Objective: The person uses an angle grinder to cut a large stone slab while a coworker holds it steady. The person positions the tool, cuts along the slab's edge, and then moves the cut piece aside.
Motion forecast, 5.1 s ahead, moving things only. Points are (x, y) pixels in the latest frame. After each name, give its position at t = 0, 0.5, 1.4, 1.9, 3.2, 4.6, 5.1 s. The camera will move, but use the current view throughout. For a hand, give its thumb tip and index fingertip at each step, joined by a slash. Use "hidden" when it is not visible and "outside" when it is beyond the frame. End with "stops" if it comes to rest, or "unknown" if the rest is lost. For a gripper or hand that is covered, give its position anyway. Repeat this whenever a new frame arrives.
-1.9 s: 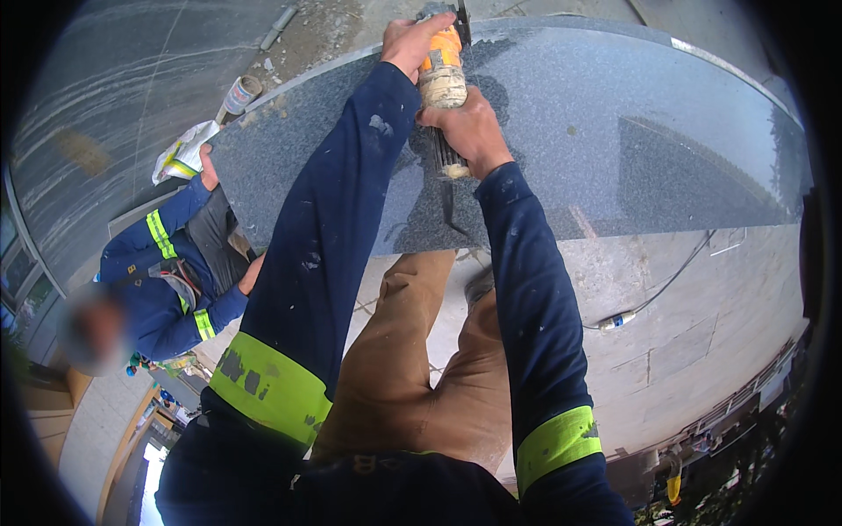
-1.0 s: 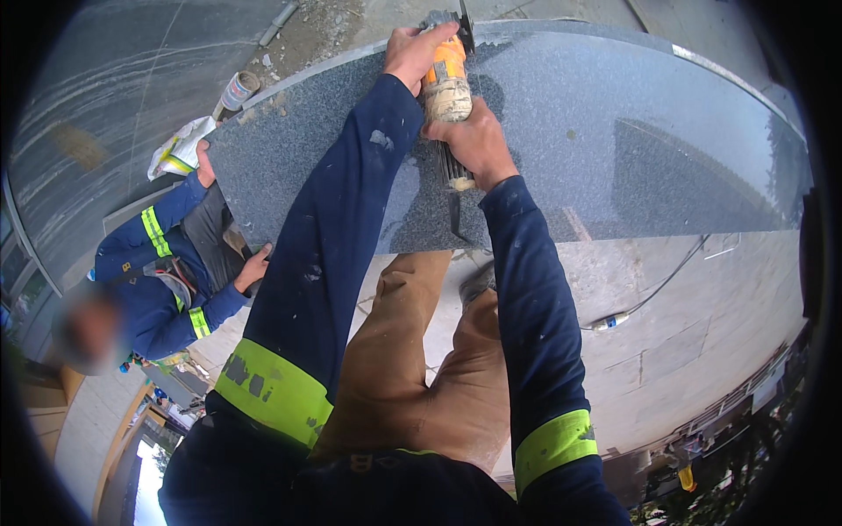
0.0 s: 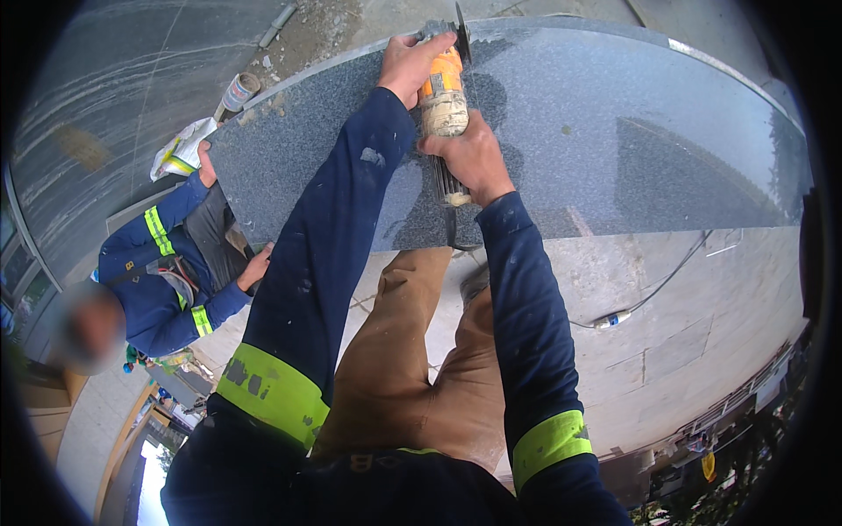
orange and cream angle grinder: (443, 112) (441, 94) (444, 108) (442, 107) (447, 128) (446, 131) (444, 105)
left hand: (449, 35)/(434, 45) (452, 24)/(442, 38) (452, 34)/(442, 45) (449, 37)/(426, 43) (451, 53)/(432, 60) (450, 57)/(421, 61) (449, 39)/(424, 43)
right hand: (423, 144)/(450, 126) (421, 127)/(445, 114) (425, 142)/(449, 125) (424, 141)/(448, 124) (428, 161)/(452, 142) (428, 165)/(452, 146) (425, 142)/(450, 125)

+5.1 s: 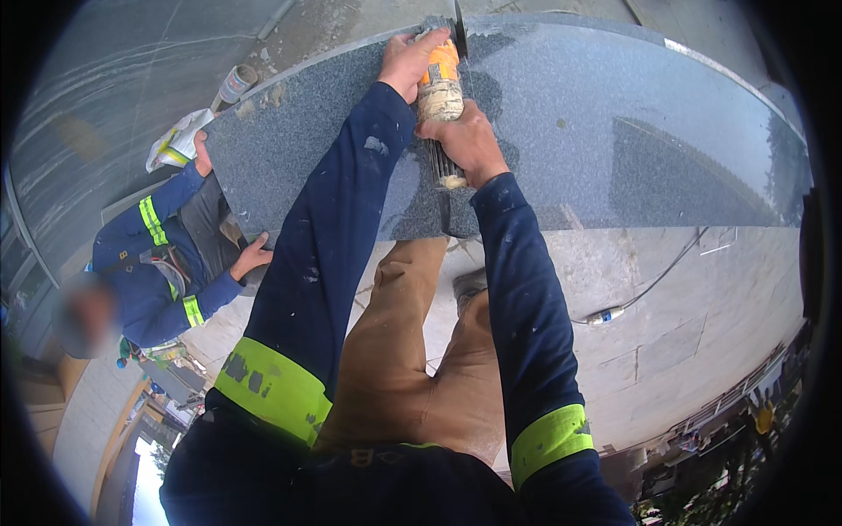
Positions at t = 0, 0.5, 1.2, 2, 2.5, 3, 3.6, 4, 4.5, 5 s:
orange and cream angle grinder: (441, 97) (443, 124) (439, 108) (442, 114) (441, 122) (442, 127) (442, 120) (440, 134) (436, 102) (432, 123)
left hand: (447, 34)/(423, 38) (451, 53)/(423, 57) (449, 41)/(426, 46) (448, 45)/(421, 48) (447, 53)/(424, 57) (447, 56)/(421, 59) (450, 53)/(429, 57) (448, 62)/(421, 66) (442, 40)/(431, 48) (437, 59)/(423, 66)
right hand: (422, 132)/(446, 117) (424, 157)/(448, 140) (422, 143)/(445, 130) (422, 145)/(445, 130) (421, 153)/(445, 136) (421, 159)/(447, 141) (422, 153)/(446, 138) (421, 167)/(445, 149) (417, 136)/(441, 122) (413, 152)/(438, 140)

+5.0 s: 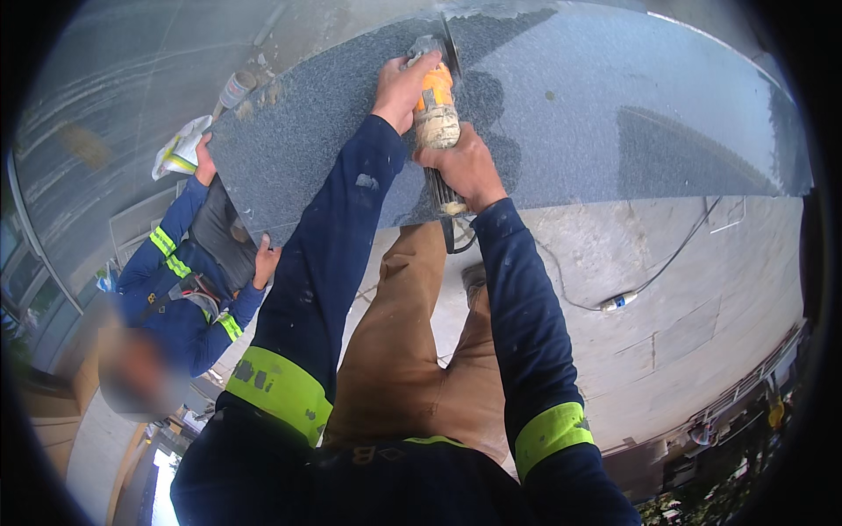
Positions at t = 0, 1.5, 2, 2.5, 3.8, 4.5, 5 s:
orange and cream angle grinder: (437, 124) (437, 120) (434, 95) (436, 118) (441, 126) (437, 109) (439, 123)
left hand: (438, 57)/(424, 62) (437, 54)/(428, 59) (436, 34)/(430, 42) (434, 53)/(432, 62) (440, 61)/(438, 71) (437, 45)/(431, 52) (440, 58)/(435, 65)
right hand: (419, 157)/(445, 140) (420, 153)/(448, 137) (416, 127)/(443, 113) (419, 148)/(447, 135) (424, 159)/(450, 144) (419, 143)/(446, 126) (423, 157)/(450, 141)

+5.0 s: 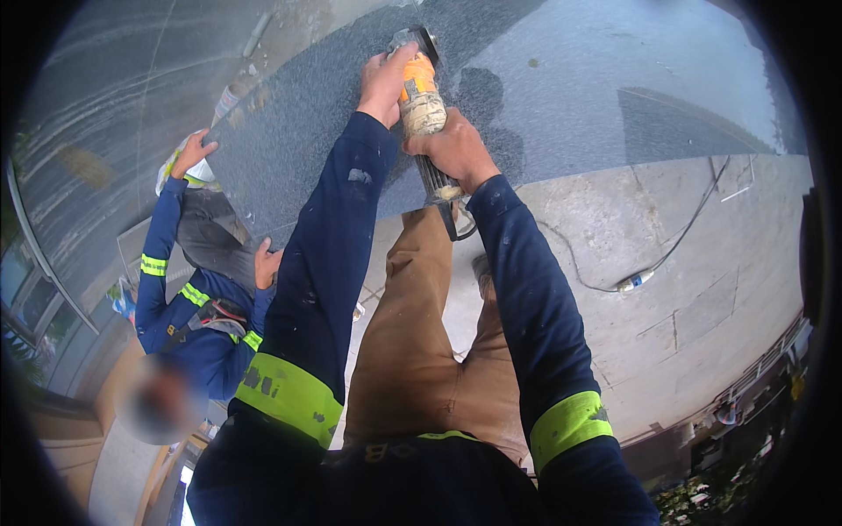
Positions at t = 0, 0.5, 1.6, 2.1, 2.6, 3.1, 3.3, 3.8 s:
orange and cream angle grinder: (422, 112) (426, 124) (427, 132) (423, 114) (427, 119) (434, 143) (430, 130) (424, 111)
left hand: (413, 45)/(412, 54) (414, 54)/(411, 62) (419, 62)/(408, 68) (413, 46)/(411, 54) (416, 51)/(415, 60) (424, 71)/(416, 75) (419, 61)/(403, 63) (414, 45)/(413, 53)
right hand: (409, 148)/(437, 129) (413, 159)/(441, 139) (416, 169)/(444, 147) (408, 151)/(436, 129) (411, 157)/(438, 135) (419, 178)/(445, 158) (415, 168)/(441, 146) (412, 147)/(436, 130)

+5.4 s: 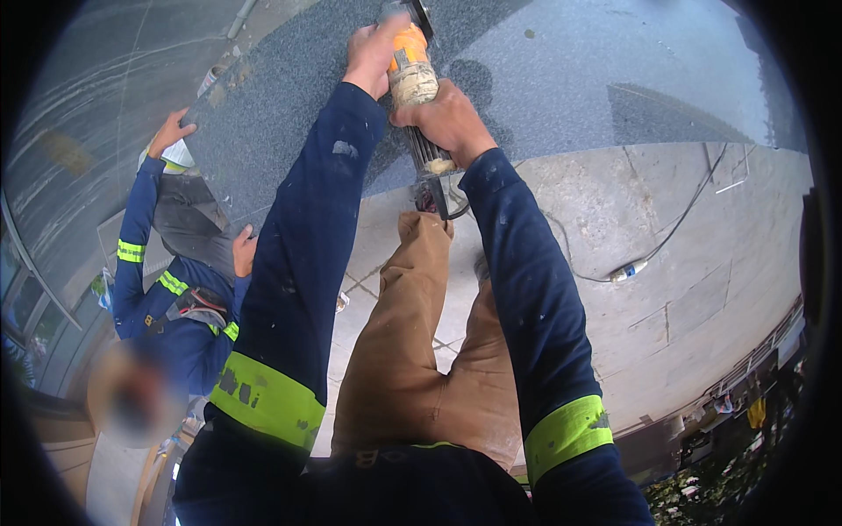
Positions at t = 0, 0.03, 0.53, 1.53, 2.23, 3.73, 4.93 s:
orange and cream angle grinder: (413, 83) (414, 88) (421, 105) (420, 99) (414, 84) (412, 85) (420, 90)
left hand: (404, 16)/(406, 28) (405, 18)/(407, 30) (413, 34)/(407, 42) (413, 29)/(411, 40) (403, 15)/(404, 28) (406, 18)/(402, 28) (411, 21)/(407, 30)
right hand: (397, 120)/(428, 102) (397, 123)/(429, 104) (403, 142)/(434, 122) (405, 136)/(431, 119) (397, 120)/(426, 100) (398, 122)/(424, 102) (404, 128)/(428, 108)

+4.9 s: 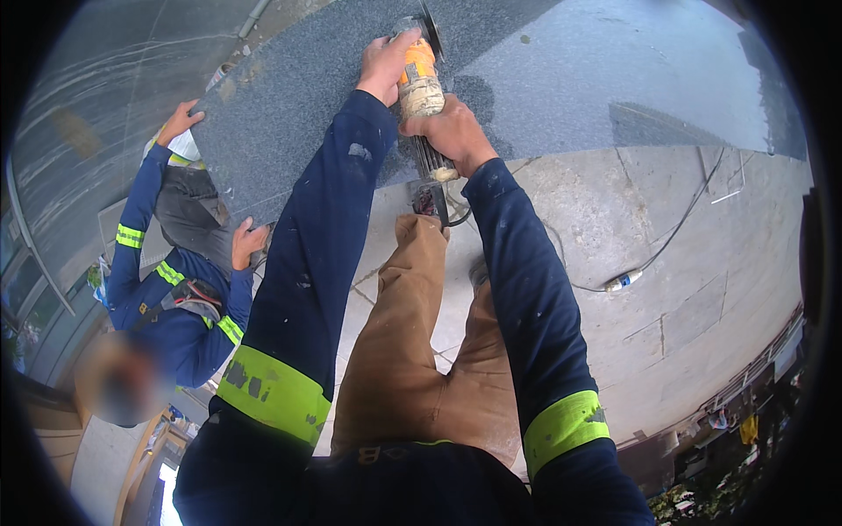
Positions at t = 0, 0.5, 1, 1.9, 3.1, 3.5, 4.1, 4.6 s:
orange and cream angle grinder: (421, 96) (425, 109) (428, 129) (419, 93) (423, 100) (423, 113) (427, 125) (421, 105)
left hand: (415, 30)/(411, 40) (420, 41)/(417, 51) (425, 60)/(415, 65) (415, 31)/(407, 35) (416, 35)/(403, 36) (419, 48)/(405, 46) (424, 55)/(411, 54) (416, 41)/(402, 39)
right hand: (404, 130)/(428, 114) (408, 143)/(431, 126) (413, 163)/(438, 144) (402, 126)/(427, 110) (405, 136)/(430, 118) (407, 147)/(432, 130) (411, 158)/(436, 140) (406, 138)/(430, 122)

